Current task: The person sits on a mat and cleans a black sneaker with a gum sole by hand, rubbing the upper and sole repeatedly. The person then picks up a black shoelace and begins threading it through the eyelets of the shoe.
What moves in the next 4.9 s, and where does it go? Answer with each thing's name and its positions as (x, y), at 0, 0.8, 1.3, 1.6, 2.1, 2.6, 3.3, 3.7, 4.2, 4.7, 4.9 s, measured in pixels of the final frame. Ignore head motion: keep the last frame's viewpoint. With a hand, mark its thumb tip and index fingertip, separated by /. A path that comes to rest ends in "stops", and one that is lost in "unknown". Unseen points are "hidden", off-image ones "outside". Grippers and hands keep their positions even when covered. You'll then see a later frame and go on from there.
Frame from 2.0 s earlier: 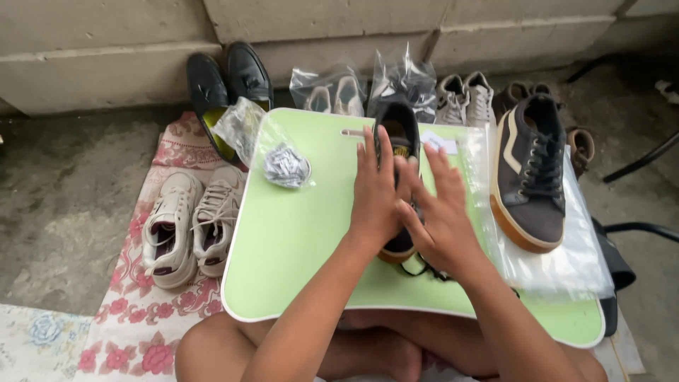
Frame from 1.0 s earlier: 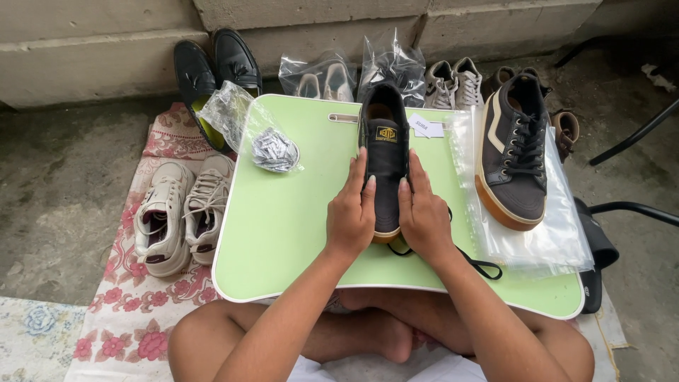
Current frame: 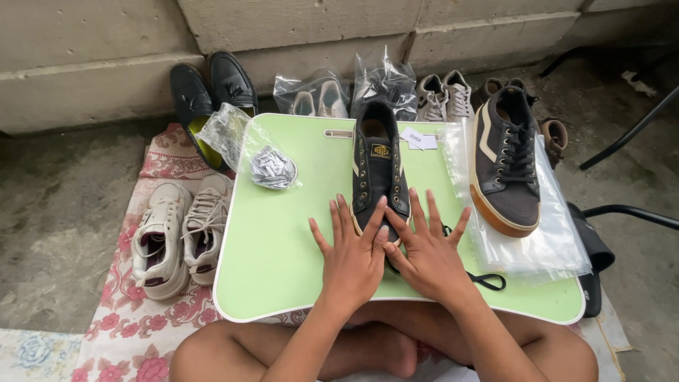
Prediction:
unlaced black sneaker with gum sole: (379, 172) (383, 145) (379, 151) (385, 156) (394, 159) (398, 166) (394, 165) (395, 159) (396, 169) (386, 181) (384, 179)
left hand: (387, 231)/(385, 198) (397, 177)/(389, 158) (414, 187)/(383, 156) (352, 179)/(370, 165) (377, 169)/(372, 154) (402, 180)/(374, 156) (400, 188)/(372, 157) (407, 191)/(344, 160) (406, 189)/(382, 160) (378, 198)/(363, 171) (384, 200)/(364, 175)
right hand: (384, 243)/(380, 209) (421, 180)/(405, 160) (425, 177)/(400, 161) (431, 170)/(398, 164) (410, 187)/(412, 149) (416, 187)/(430, 159) (416, 185)/(414, 160) (420, 180)/(447, 154) (413, 191)/(417, 173) (410, 204)/(414, 182) (410, 205)/(404, 184)

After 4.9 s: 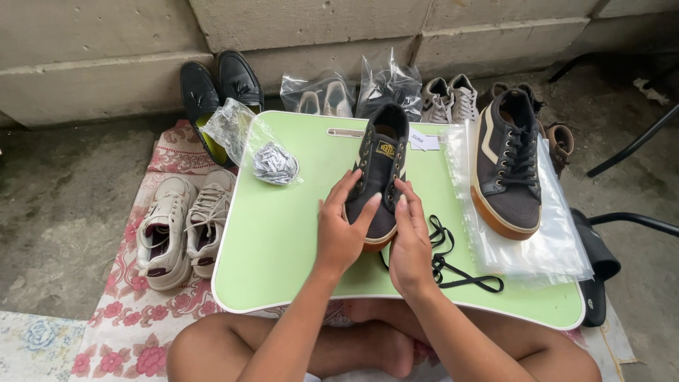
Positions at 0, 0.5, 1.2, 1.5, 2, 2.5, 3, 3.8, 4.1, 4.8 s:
unlaced black sneaker with gum sole: (381, 176) (371, 178) (382, 182) (370, 180) (367, 176) (374, 177) (371, 173) (368, 180) stops
left hand: (380, 197)/(361, 172) (415, 222)/(406, 192) (356, 227)/(369, 192) (345, 202)/(361, 176) (394, 188)/(358, 156) (368, 190)/(361, 163) (349, 182)/(350, 146) (342, 189)/(342, 152) (370, 202)/(376, 170) (326, 172)/(323, 145)
right hand: (405, 202)/(401, 182) (480, 213)/(471, 204) (410, 194)/(432, 143) (406, 183)/(414, 150) (400, 189)/(412, 165) (433, 165)/(427, 162) (439, 160)/(427, 136) (433, 168)/(426, 145) (412, 179)/(404, 151) (374, 177)/(382, 148)

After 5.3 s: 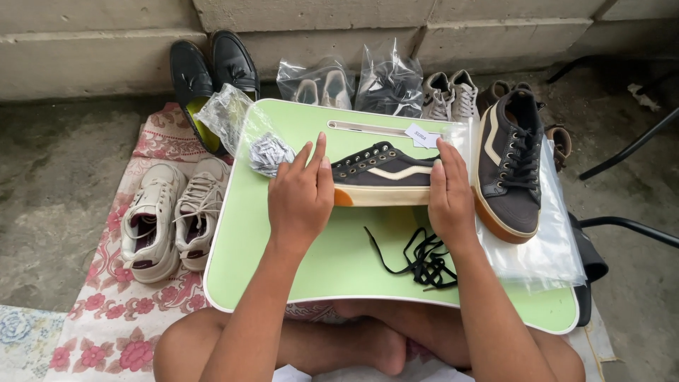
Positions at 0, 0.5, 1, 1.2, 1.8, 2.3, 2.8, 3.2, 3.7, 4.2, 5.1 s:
unlaced black sneaker with gum sole: (371, 178) (373, 176) (378, 174) (372, 168) (375, 168) (374, 167) (398, 164) (409, 142) (392, 117) (390, 116) (388, 129)
left hand: (326, 165)/(324, 139) (427, 181)/(411, 153) (362, 171)/(357, 139) (360, 168)/(355, 138) (333, 162)/(330, 132) (330, 164)/(329, 134) (483, 179)/(488, 130) (479, 138)/(479, 82) (418, 93)/(415, 74) (381, 70)/(385, 40) (399, 80)/(400, 47)
right hand: (439, 163)/(437, 138) (443, 165)/(443, 138) (358, 181)/(356, 147) (389, 171)/(388, 143) (450, 170)/(445, 145) (443, 169)/(449, 144) (482, 167)/(496, 136) (496, 151)/(458, 136) (444, 77)/(413, 38) (422, 75)/(396, 40) (405, 102)/(405, 57)

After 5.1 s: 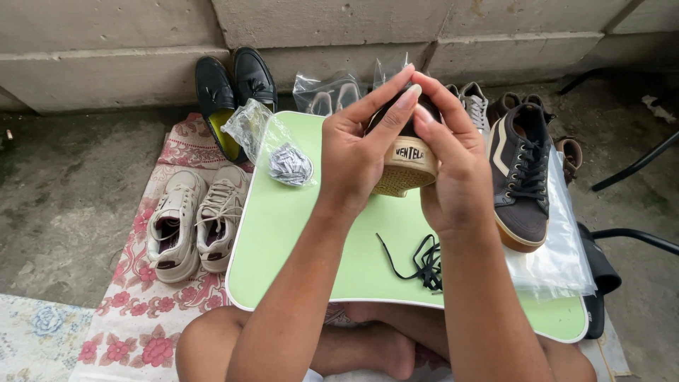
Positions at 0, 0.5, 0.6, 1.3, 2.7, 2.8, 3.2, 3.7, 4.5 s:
unlaced black sneaker with gum sole: (401, 143) (400, 147) (401, 145) (409, 203) (398, 206) (398, 204) (389, 197) (390, 184) (396, 183)
left hand: (412, 101)/(412, 71) (463, 148)/(436, 95) (462, 162)/(453, 114) (372, 208)/(370, 175) (364, 208)/(360, 181) (362, 202)/(359, 177) (357, 195)/(355, 174) (403, 187)/(405, 155) (370, 188)/(377, 162)
right hand: (417, 119)/(417, 79) (437, 107)/(420, 89) (448, 116)/(421, 103) (408, 171)/(434, 128) (355, 217)/(352, 185) (378, 206)/(378, 177) (412, 202)/(437, 172) (417, 187)/(431, 160) (442, 179)/(440, 164)

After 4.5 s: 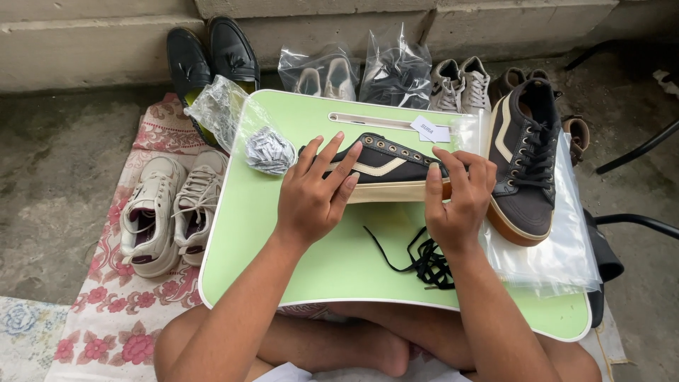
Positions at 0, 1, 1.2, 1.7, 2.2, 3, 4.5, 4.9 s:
unlaced black sneaker with gum sole: (384, 171) (382, 169) (377, 166) (375, 165) (378, 164) (379, 120) (370, 142) (378, 144)
left hand: (354, 177)/(362, 147) (366, 183)/(361, 145) (336, 166)/(332, 134) (357, 175)/(333, 134) (356, 171)/(338, 136) (354, 120)/(343, 98) (362, 160)/(365, 133) (348, 149)/(362, 123)
right hand: (436, 167)/(435, 149) (422, 171)/(435, 153) (466, 166)/(456, 146) (435, 165)/(436, 151) (426, 167)/(438, 152) (409, 127)/(434, 108) (436, 138)/(420, 125) (459, 138)/(441, 127)

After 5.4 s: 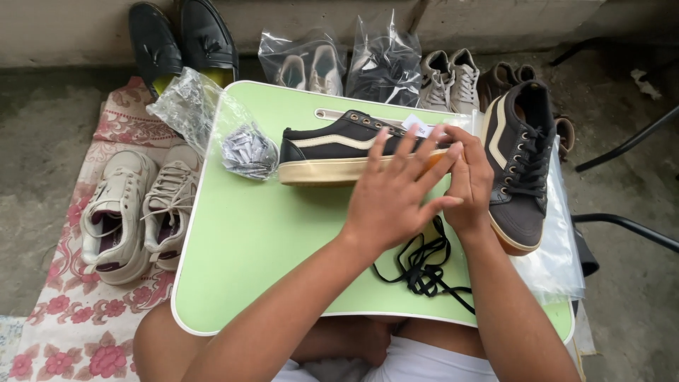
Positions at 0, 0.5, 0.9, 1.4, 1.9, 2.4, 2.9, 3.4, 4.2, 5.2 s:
unlaced black sneaker with gum sole: (366, 152) (368, 150) (368, 151) (375, 149) (375, 168) (402, 142) (359, 163) (348, 175) (347, 182) (352, 166)
left hand: (462, 203)/(461, 144) (384, 174)/(351, 123) (386, 180)/(348, 126) (490, 180)/(448, 129) (497, 173)/(463, 158) (499, 205)/(462, 119) (409, 189)/(376, 145) (349, 204)/(338, 158) (353, 202)/(350, 156) (368, 205)/(356, 166)
right hand: (464, 151)/(447, 128) (476, 154)/(473, 114) (471, 148)/(517, 111) (498, 149)/(520, 125) (533, 149)/(463, 113) (505, 160)/(470, 140) (410, 190)/(381, 165) (390, 204)/(370, 170) (366, 207)/(363, 162) (370, 209)/(371, 177)

